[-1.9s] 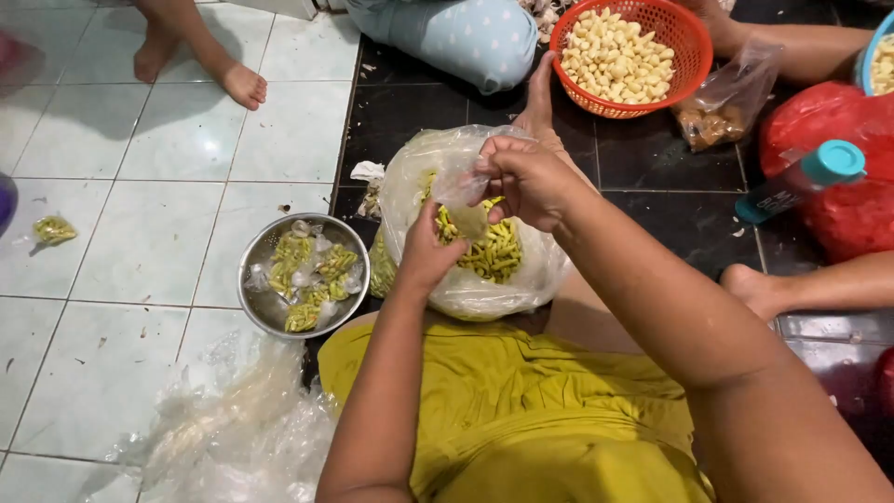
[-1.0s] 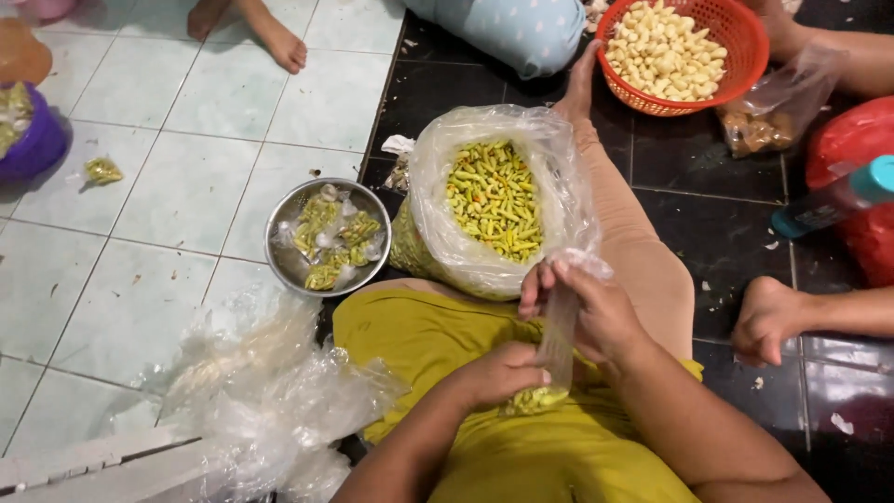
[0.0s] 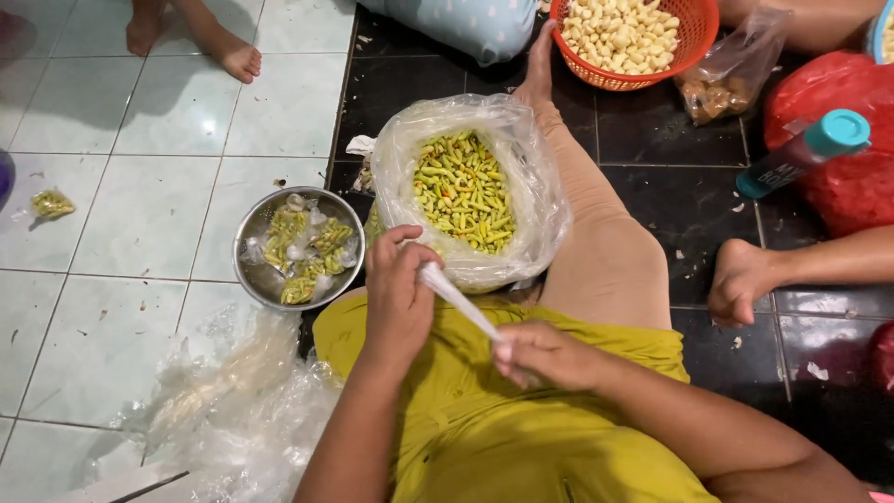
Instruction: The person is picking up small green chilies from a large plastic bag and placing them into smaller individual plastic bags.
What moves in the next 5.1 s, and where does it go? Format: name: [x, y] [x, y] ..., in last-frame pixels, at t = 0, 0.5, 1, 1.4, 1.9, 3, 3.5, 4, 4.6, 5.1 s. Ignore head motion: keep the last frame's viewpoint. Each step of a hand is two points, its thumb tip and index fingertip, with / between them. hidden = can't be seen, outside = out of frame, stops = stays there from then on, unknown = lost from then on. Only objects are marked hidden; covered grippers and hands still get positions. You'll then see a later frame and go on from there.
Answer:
small plastic bag of chilies: [444, 289] [476, 309] [481, 287] [479, 280] [458, 295] hidden hidden hidden hidden hidden
small plastic bag for chilies: hidden hidden hidden hidden hidden hidden hidden hidden [404, 296] [451, 239]
bunch of empty clear plastic bags: [254, 430] [254, 430] [254, 430] [254, 430] [254, 430] [263, 401] [268, 322] [319, 342] [294, 344] [258, 403]
left hand: [426, 261]/[440, 264] [475, 302]/[482, 313] [481, 290]/[483, 268] [486, 293]/[476, 299] [439, 297]/[438, 302] [241, 348]/[245, 349] [282, 313]/[278, 322] [388, 327]/[383, 325] [356, 330]/[348, 301] [257, 378]/[241, 358]
right hand: [506, 348]/[499, 367] [511, 291]/[500, 296] [465, 303]/[484, 292] [489, 292]/[499, 292] [484, 296]/[483, 290] [474, 302]/[476, 300] [388, 307]/[367, 263] [412, 296]/[409, 291] [470, 278]/[461, 282] [569, 200]/[566, 202]

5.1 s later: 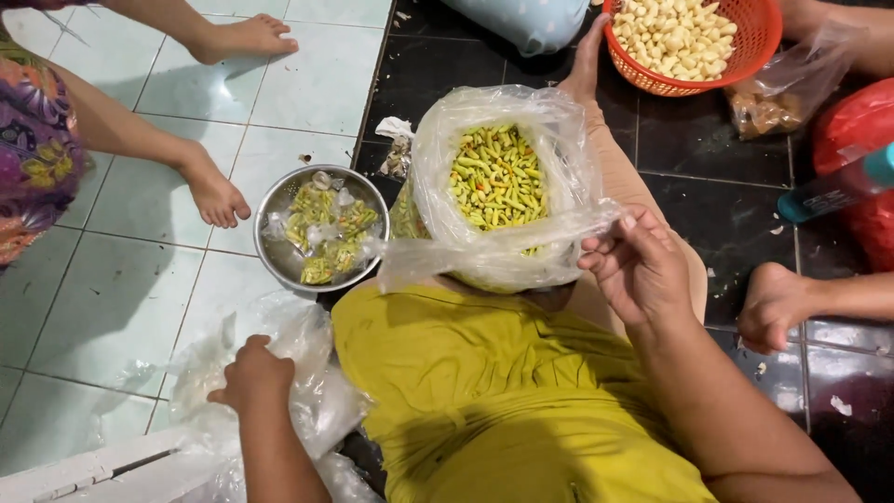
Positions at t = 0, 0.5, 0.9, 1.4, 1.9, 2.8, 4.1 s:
small plastic bag for chilies: [496, 249] [516, 324] [517, 297] [509, 316] [510, 346] [516, 293] [517, 242]
bunch of empty clear plastic bags: [279, 391] [285, 419] stops
left hand: [280, 366]/[265, 344] [517, 348]/[511, 332] [505, 327]/[495, 321] [499, 320]/[480, 282] [494, 293]/[472, 290] [509, 328]/[516, 324] [557, 361]/[493, 306]
right hand: [629, 221]/[625, 222] [546, 271]/[553, 263] [604, 242]/[585, 217] [517, 306]/[527, 302] [512, 338]/[507, 290] [518, 330]/[524, 308] [540, 269]/[543, 288]

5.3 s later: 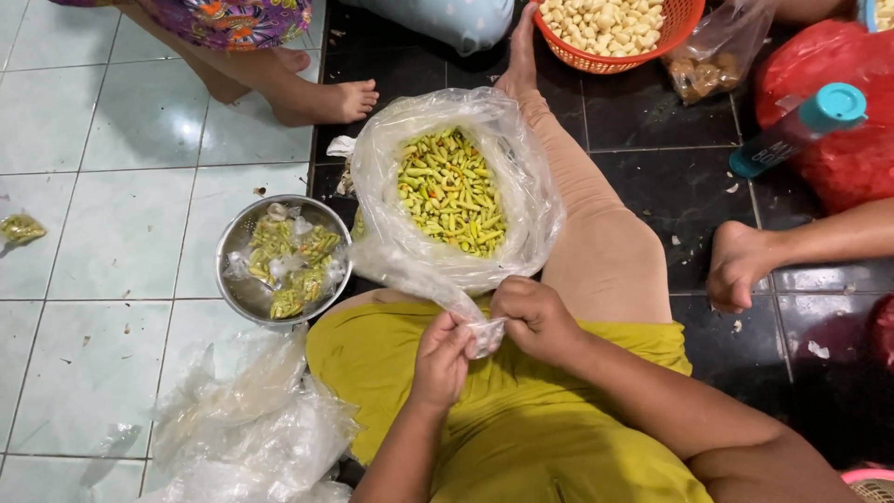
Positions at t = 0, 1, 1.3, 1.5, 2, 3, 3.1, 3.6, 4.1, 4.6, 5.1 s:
small plastic bag for chilies: [436, 291] [494, 310] [474, 264] [474, 258] [463, 255] [387, 196] [415, 163] [413, 165] [416, 151] [445, 162] [446, 166]
left hand: [466, 326]/[473, 326] [487, 319]/[492, 319] [493, 321]/[459, 277] [464, 291]/[443, 258] [446, 277]/[453, 256] [421, 196]/[351, 149] [442, 167]/[375, 117] [436, 171]/[390, 122] [443, 162]/[401, 115] [474, 172]/[436, 128] [471, 171]/[437, 130]
right hand: [501, 311]/[493, 324] [494, 300]/[499, 283] [506, 294]/[520, 299] [498, 289]/[512, 294] [498, 287]/[508, 273] [458, 206]/[459, 185] [441, 227]/[447, 203] [479, 253]/[467, 243] [476, 147]/[460, 139] [467, 136]/[452, 128] [473, 139]/[457, 146]

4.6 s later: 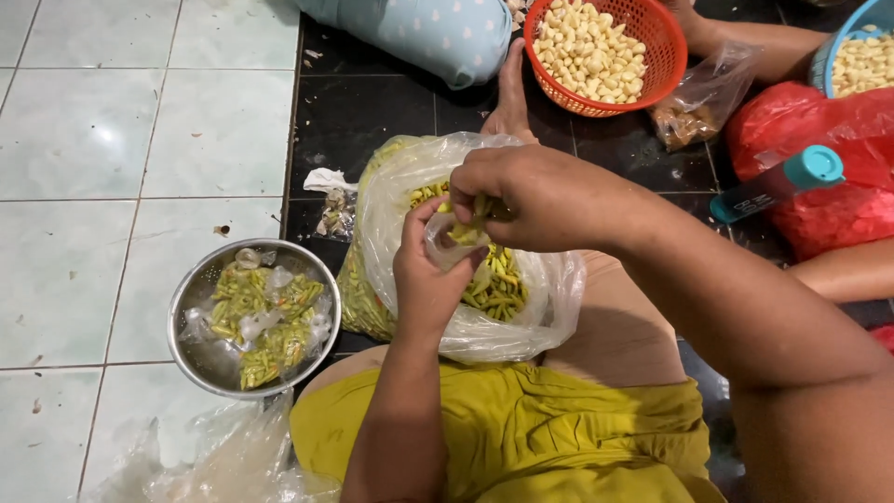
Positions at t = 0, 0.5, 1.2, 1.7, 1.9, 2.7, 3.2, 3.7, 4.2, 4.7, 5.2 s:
small plastic bag for chilies: [453, 240] [453, 244] [473, 264] [473, 304] [450, 274] [463, 261] [451, 245] [452, 244] [451, 242] [451, 248] [449, 252]
left hand: [485, 253]/[444, 202] [482, 252]/[444, 203] [488, 265]/[470, 233] [463, 295]/[458, 290] [429, 263]/[429, 261] [442, 242]/[451, 248] [420, 233]/[427, 235] stops
right hand: [494, 228]/[477, 218] [497, 229]/[479, 236] [489, 324]/[499, 310] [496, 317]/[501, 306] [505, 311]/[494, 303] [498, 245]/[470, 242] [511, 235]/[502, 234] [479, 299]/[470, 291] [493, 306]/[480, 306] [478, 241]/[468, 229] [460, 223]/[445, 220]

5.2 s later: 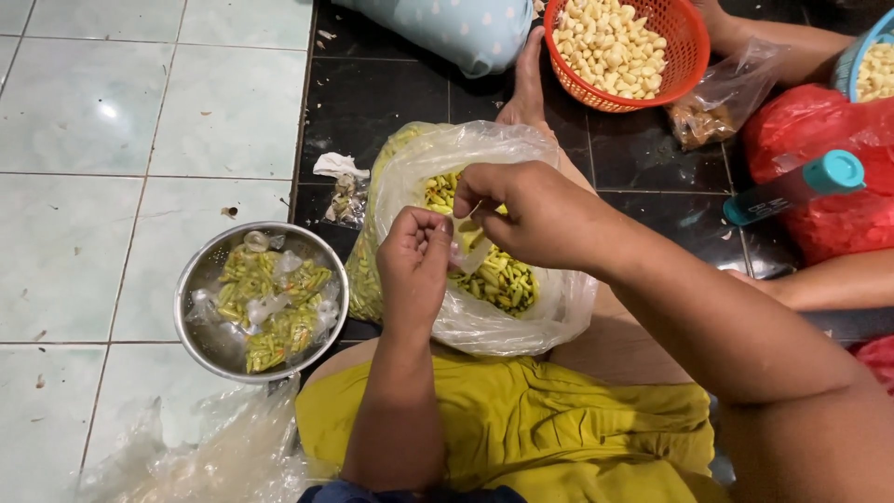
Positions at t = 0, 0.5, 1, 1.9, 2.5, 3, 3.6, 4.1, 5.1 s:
small plastic bag for chilies: [467, 247] [500, 270] [597, 355] [647, 462] [502, 436] [509, 479] [537, 435] [561, 428] [523, 444]
left hand: [443, 224]/[449, 226] [477, 248]/[480, 248] [578, 388]/[557, 323] [562, 423]/[553, 425] [415, 398]/[432, 392] [493, 441]/[500, 445] [506, 399]/[509, 383] [520, 415]/[518, 420] [495, 434]/[504, 419]
right hand: [482, 218]/[467, 215] [488, 278]/[478, 243] [596, 291]/[578, 269] [708, 454]/[702, 427] [584, 444]/[598, 448] [523, 402]/[526, 422] [528, 443]/[538, 422] [564, 432]/[570, 430] [527, 444]/[534, 444]

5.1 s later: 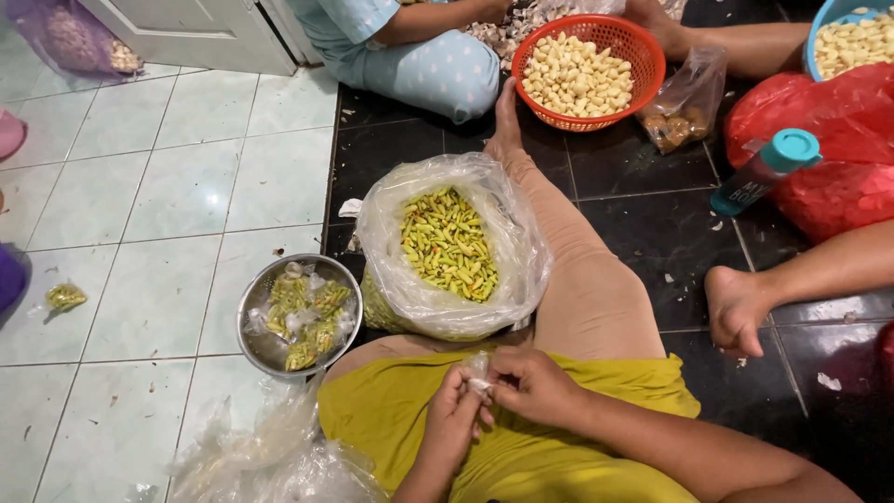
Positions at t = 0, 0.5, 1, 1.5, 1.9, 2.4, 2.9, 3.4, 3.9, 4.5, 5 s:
small plastic bag for chilies: [478, 377] [354, 332] [268, 304] [268, 304] [268, 304] [268, 304] [268, 304] [268, 304] [268, 304] [268, 304] hidden
bunch of empty clear plastic bags: [279, 461] [279, 461] [279, 461] [279, 461] [279, 461] [288, 477] [282, 470] [257, 481] [401, 391] [460, 400] [162, 487]
left hand: [477, 390]/[485, 377] [344, 344]/[344, 330] [336, 344]/[342, 304] [338, 267]/[361, 247] [281, 460]/[258, 450] [266, 472]/[234, 476] [249, 464]/[227, 465] [195, 464]/[170, 481] [319, 302]/[350, 291] [492, 427]/[469, 364] [250, 462]/[240, 437]
right hand: [496, 389]/[501, 388] [481, 387]/[481, 379] outside/[457, 499] [512, 59]/[503, 55] [503, 415]/[485, 422] [506, 370]/[492, 390] [507, 374]/[496, 386] [505, 379]/[493, 378] [422, 386]/[408, 343] [544, 357]/[493, 322] [518, 377]/[485, 353]

